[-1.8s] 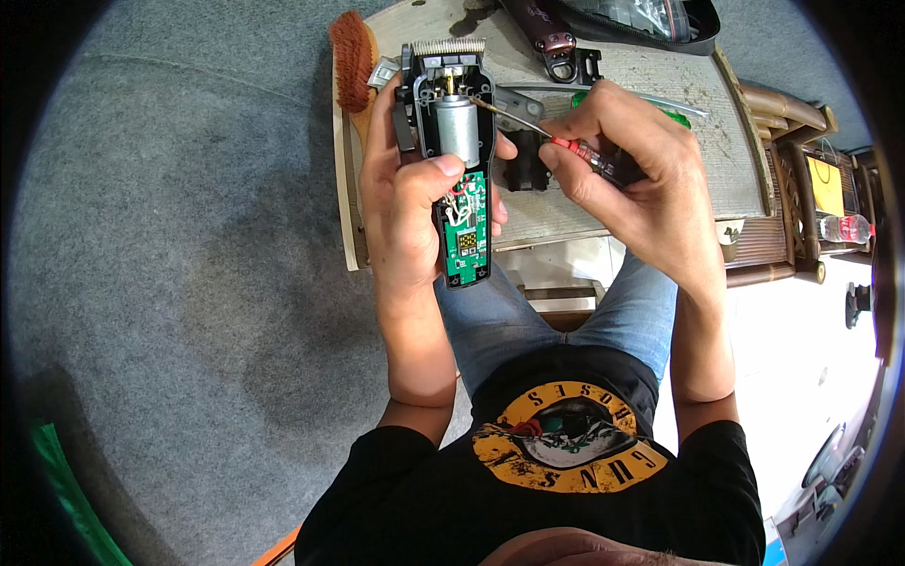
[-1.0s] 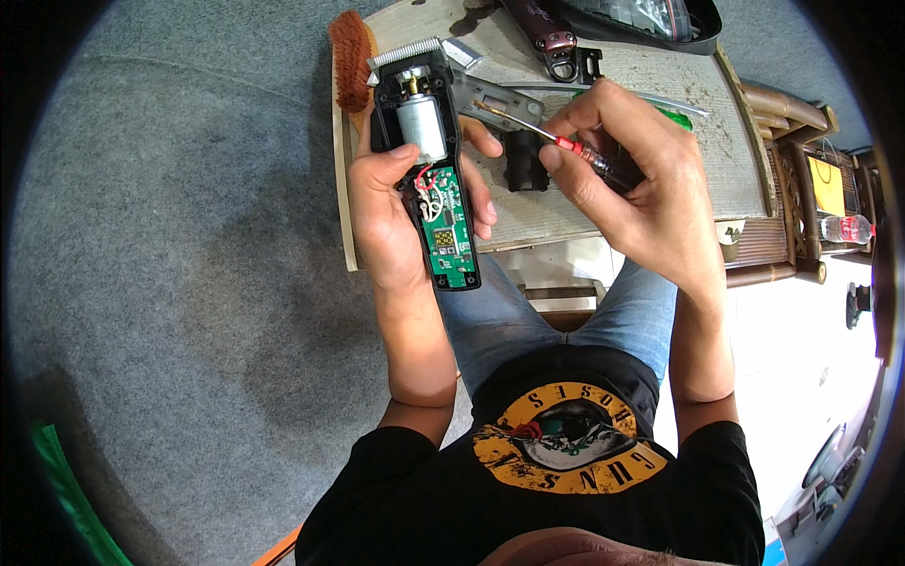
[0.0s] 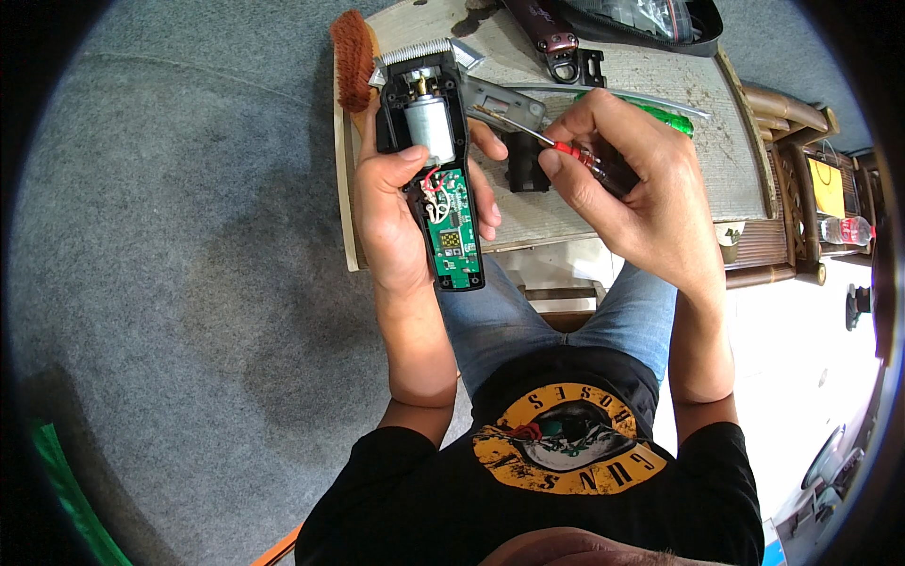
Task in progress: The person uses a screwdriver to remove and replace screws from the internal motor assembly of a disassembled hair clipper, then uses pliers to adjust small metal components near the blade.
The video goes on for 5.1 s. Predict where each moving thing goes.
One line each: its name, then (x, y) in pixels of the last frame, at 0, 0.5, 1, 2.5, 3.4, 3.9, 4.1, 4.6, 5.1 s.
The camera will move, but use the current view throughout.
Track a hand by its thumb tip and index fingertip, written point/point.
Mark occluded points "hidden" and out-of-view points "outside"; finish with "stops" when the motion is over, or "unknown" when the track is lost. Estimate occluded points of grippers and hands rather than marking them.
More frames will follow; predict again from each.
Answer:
opened black hair clipper with green circuit board: (440, 167) (457, 166) (458, 168) (444, 172) (432, 170) (446, 171) stops
red and brown screwdriver: (563, 147) (574, 138) (588, 135) (585, 143) (624, 119) (602, 133) (604, 131) (588, 138) (594, 136)
left hand: (404, 146)/(436, 96) (439, 150)/(436, 75) (420, 122)/(459, 100) (379, 129)/(471, 95) (376, 130)/(457, 92) (390, 123)/(473, 94) (393, 123)/(469, 87) (398, 119)/(461, 90) (398, 120)/(459, 84)
right hand: (555, 161)/(568, 145) (563, 150)/(577, 144) (578, 137)/(590, 135) (573, 154)/(588, 148) (581, 135)/(579, 127) (561, 157)/(560, 123) (564, 154)/(558, 124) (559, 194)/(556, 111) (561, 193)/(563, 125)

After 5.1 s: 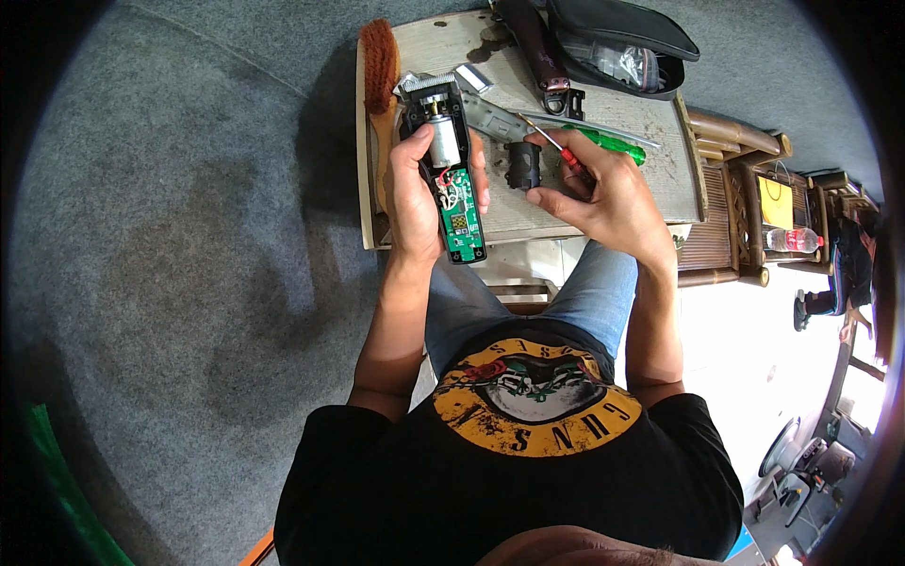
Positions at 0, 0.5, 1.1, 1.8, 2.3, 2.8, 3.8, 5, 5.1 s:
opened black hair clipper with green circuit board: (448, 170) (450, 169) (473, 175) (480, 177) (475, 177) (451, 176) (461, 176) (476, 178) (475, 178)
red and brown screwdriver: (566, 154) (573, 150) (548, 146) (538, 151) (536, 153) (540, 150) (534, 152) stops
black plastic motor cover: (523, 166) (528, 152) (491, 141) (486, 146) (477, 142) (447, 137) (463, 143) (480, 147) (480, 147)
left hand: (415, 127)/(463, 101) (395, 126)/(468, 139) (419, 120)/(472, 108) (442, 122)/(475, 109) (483, 134)/(476, 112) (422, 114)/(478, 143) (454, 127)/(465, 116) (458, 122)/(474, 109) (465, 127)/(472, 108)
right hand: (536, 197)/(542, 143) (539, 186)/(546, 129) (499, 184)/(510, 111) (497, 186)/(502, 112) (499, 184)/(506, 106) (512, 169)/(511, 108) (498, 183)/(500, 120) stops

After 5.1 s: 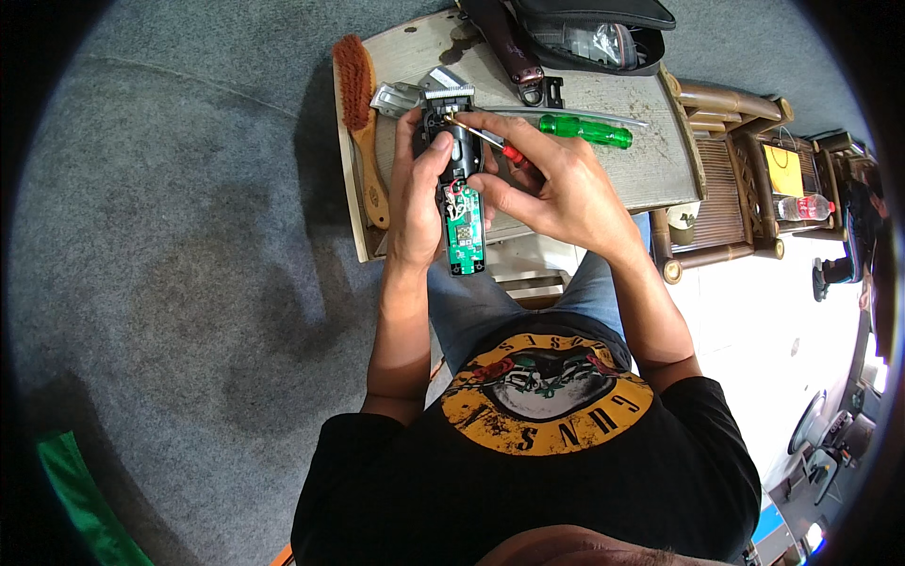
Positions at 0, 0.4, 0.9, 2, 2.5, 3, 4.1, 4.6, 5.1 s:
red and brown screwdriver: (509, 151) (517, 149) (519, 144) (576, 126) (590, 133) (574, 141) (588, 117) (531, 132) (533, 134)
black plastic motor cover: (458, 150) (439, 147) (439, 148) (435, 143) (438, 143) (437, 143) (463, 148) stops
left hand: (439, 132)/(448, 111) (429, 139)/(437, 112) (443, 142)/(436, 111) (435, 152)/(426, 110) (438, 156)/(431, 108) (440, 154)/(432, 113) (470, 166)/(456, 109) (472, 165)/(462, 114) (493, 159)/(463, 114)
right hand: (482, 186)/(468, 117) (499, 166)/(480, 111) (503, 158)/(486, 110) (541, 131)/(534, 109) (565, 144)/(571, 138) (558, 154)/(567, 141) (553, 129)/(553, 123) (494, 143)/(496, 141) (496, 152)/(494, 156)

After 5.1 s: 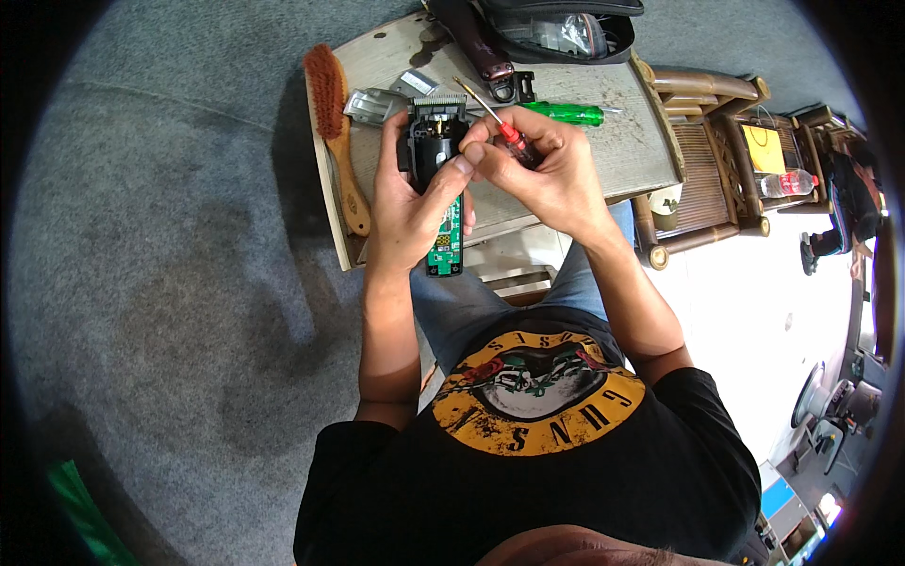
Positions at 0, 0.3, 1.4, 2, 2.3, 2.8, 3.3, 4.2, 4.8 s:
opened black hair clipper with green circuit board: (441, 184) (432, 181) (422, 180) stops
red and brown screwdriver: (506, 130) (503, 140) (495, 144) (545, 162) (541, 166) (539, 165) (543, 148) (559, 165) (542, 175)
black plastic motor cover: (437, 156) (427, 150) (410, 149) stops
left hand: (468, 159)/(436, 116) (457, 159)/(422, 112) (454, 153)/(417, 120) stops
right hand: (470, 151)/(468, 156) (468, 155)/(468, 153) (470, 158)/(463, 142) (567, 165)/(547, 154) (563, 171)/(540, 158) (560, 170)/(534, 155) (557, 154)/(538, 139) (570, 175)/(569, 157) (551, 188)/(550, 171)

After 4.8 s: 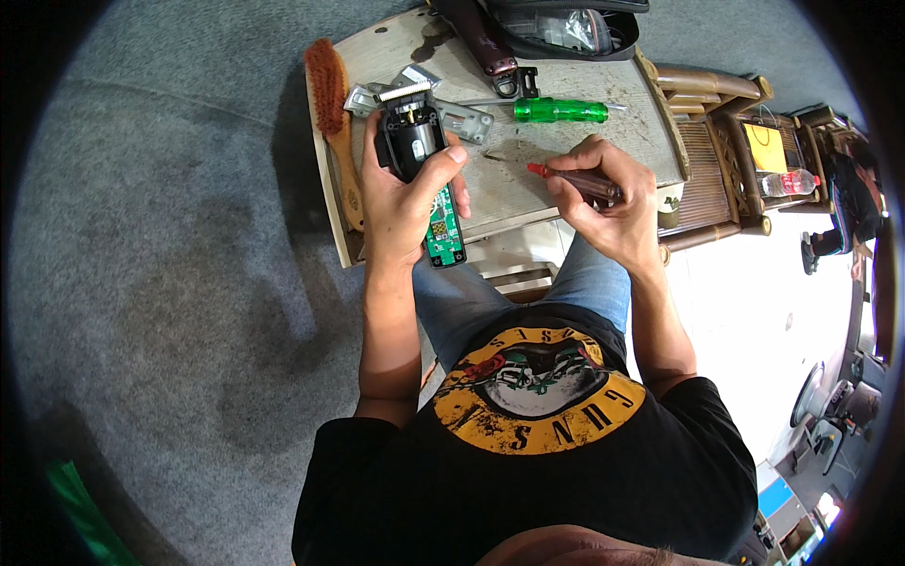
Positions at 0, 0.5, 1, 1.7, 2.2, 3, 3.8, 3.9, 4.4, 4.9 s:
red and brown screwdriver: (546, 171) (544, 174) (549, 170) (556, 166) (579, 156) (582, 163) (583, 159) (584, 154) (558, 143) (537, 135)
right hand: (555, 185)/(554, 167) (554, 185)/(554, 171) (558, 180)/(560, 167) (566, 176)/(567, 164) (585, 164)/(587, 153) (590, 167)/(592, 158) (593, 163)/(595, 155) (592, 159)/(597, 149) (544, 153)/(555, 137) (529, 145)/(543, 134)

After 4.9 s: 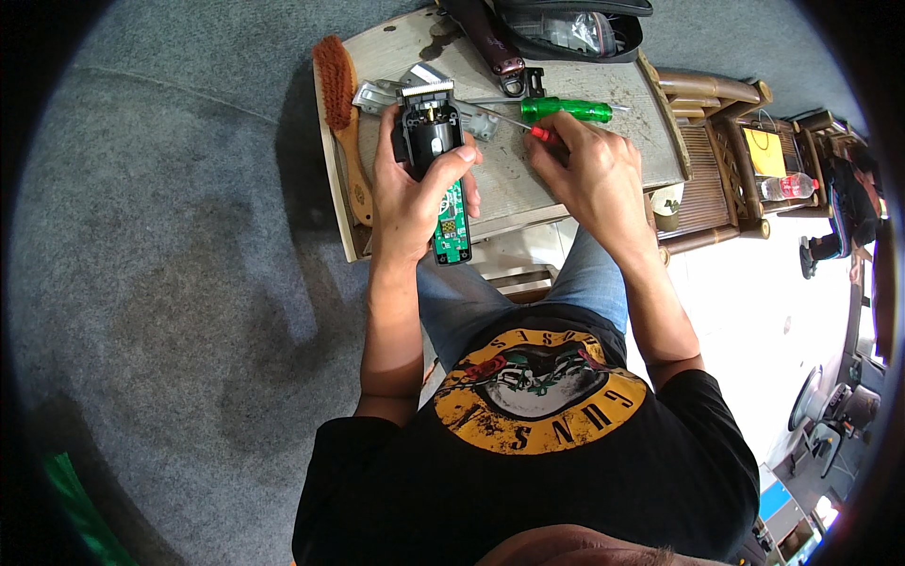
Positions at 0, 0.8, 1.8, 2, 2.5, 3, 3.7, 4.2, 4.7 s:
red and brown screwdriver: (542, 134) (509, 136) (502, 136) (500, 134) (494, 110) (471, 106) (473, 72) (471, 79) (477, 79)
black plastic motor cover: (434, 140) (457, 144) (450, 142) (448, 141) (438, 133) stops
left hand: (469, 148)/(440, 111) (479, 163)/(445, 104) (470, 158)/(444, 101) (468, 158)/(444, 102) (455, 147)/(442, 105) (456, 147)/(441, 106) (445, 146)/(443, 108) stops
right hand: (533, 144)/(548, 133) (492, 141)/(495, 122) (493, 145)/(487, 120) (492, 142)/(486, 119) (479, 119)/(486, 114) (473, 121)/(480, 104) (455, 108)/(462, 98) stops

